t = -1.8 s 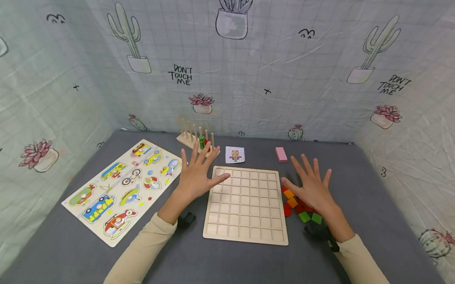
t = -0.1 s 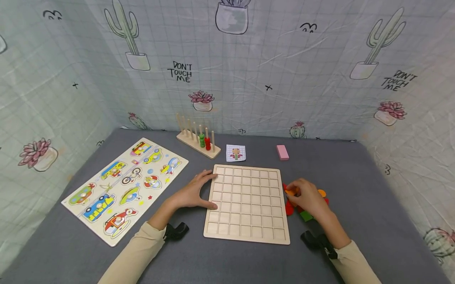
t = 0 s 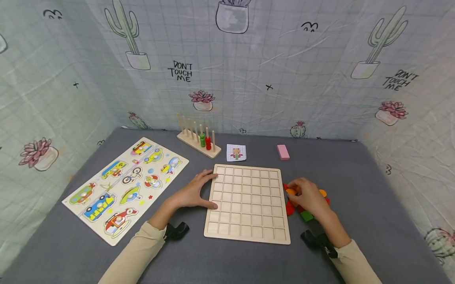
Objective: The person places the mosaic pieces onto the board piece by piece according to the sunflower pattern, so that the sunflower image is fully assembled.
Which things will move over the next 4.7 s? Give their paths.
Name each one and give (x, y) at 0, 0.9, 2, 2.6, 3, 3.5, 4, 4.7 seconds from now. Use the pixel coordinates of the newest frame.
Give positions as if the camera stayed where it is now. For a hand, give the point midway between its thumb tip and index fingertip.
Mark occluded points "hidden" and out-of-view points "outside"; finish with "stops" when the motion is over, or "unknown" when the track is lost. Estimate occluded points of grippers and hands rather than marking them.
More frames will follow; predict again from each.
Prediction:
orange square tile: (291, 192) (292, 190) (267, 187) (255, 183) (249, 181) stops
right hand: (286, 193) (289, 191) (264, 189) (252, 186) (247, 184) (247, 183) (247, 182) (269, 179)

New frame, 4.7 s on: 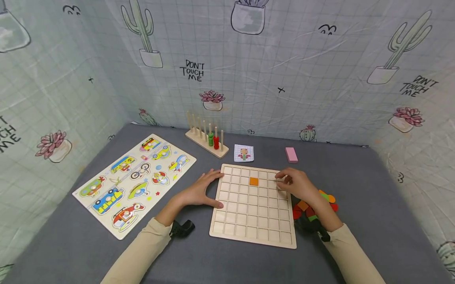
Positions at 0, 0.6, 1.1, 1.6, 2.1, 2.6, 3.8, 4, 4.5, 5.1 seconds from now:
red triangle tile: (295, 189) (295, 189) (295, 188) (291, 186) (279, 183) (268, 181) (262, 183) stops
right hand: (276, 182) (289, 190) (291, 191) (286, 188) (274, 186) (261, 184) (263, 182) (269, 182) (285, 186) (304, 192)

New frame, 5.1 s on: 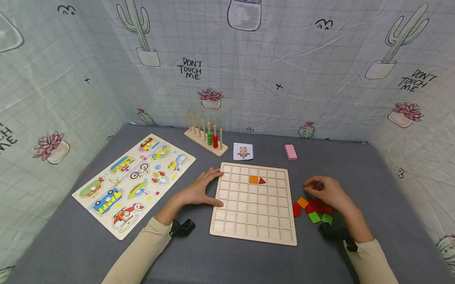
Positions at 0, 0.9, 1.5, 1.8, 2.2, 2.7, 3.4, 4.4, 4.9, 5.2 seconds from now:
red triangle tile: hidden (314, 193) (312, 192) (308, 192) (299, 189) (279, 184) (259, 182) (244, 178) stops
orange square tile: (309, 188) (309, 188) (305, 186) (302, 185) hidden hidden (300, 185) stops
right hand: (304, 189) (311, 196) (307, 195) (303, 195) (294, 190) (275, 187) (254, 186) (241, 181) stops

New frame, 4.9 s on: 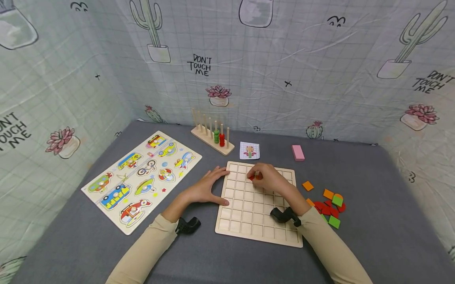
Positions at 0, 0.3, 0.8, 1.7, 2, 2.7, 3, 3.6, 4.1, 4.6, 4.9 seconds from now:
right hand: (249, 180) (249, 181) (249, 180) (280, 183) (291, 184) (322, 186) (331, 191) (330, 197) stops

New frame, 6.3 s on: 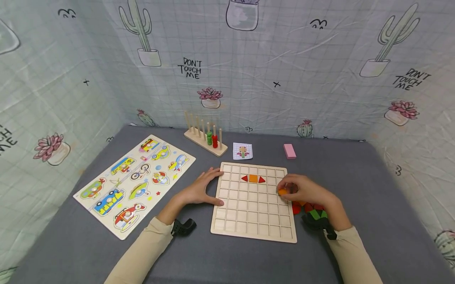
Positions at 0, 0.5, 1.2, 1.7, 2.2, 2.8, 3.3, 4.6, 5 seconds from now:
orange round tile: (283, 192) (265, 191) (254, 188) stops
right hand: (279, 195) (261, 194) (252, 191) (251, 190) (253, 190) (266, 187) (285, 184) (295, 186) (291, 186)

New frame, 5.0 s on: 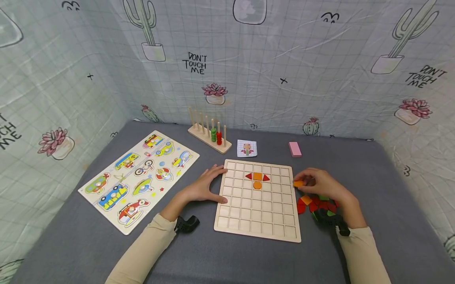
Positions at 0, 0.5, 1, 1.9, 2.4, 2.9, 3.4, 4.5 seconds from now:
orange square tile: (298, 183) (283, 188) (270, 189) (267, 186) stops
orange square tile: (306, 200) (306, 200) (306, 200) (306, 200) (306, 200) (306, 200) (305, 196) (302, 191)
right hand: (297, 186) (282, 191) (269, 191) (266, 190) (280, 189) (296, 193) (300, 199) (300, 193)

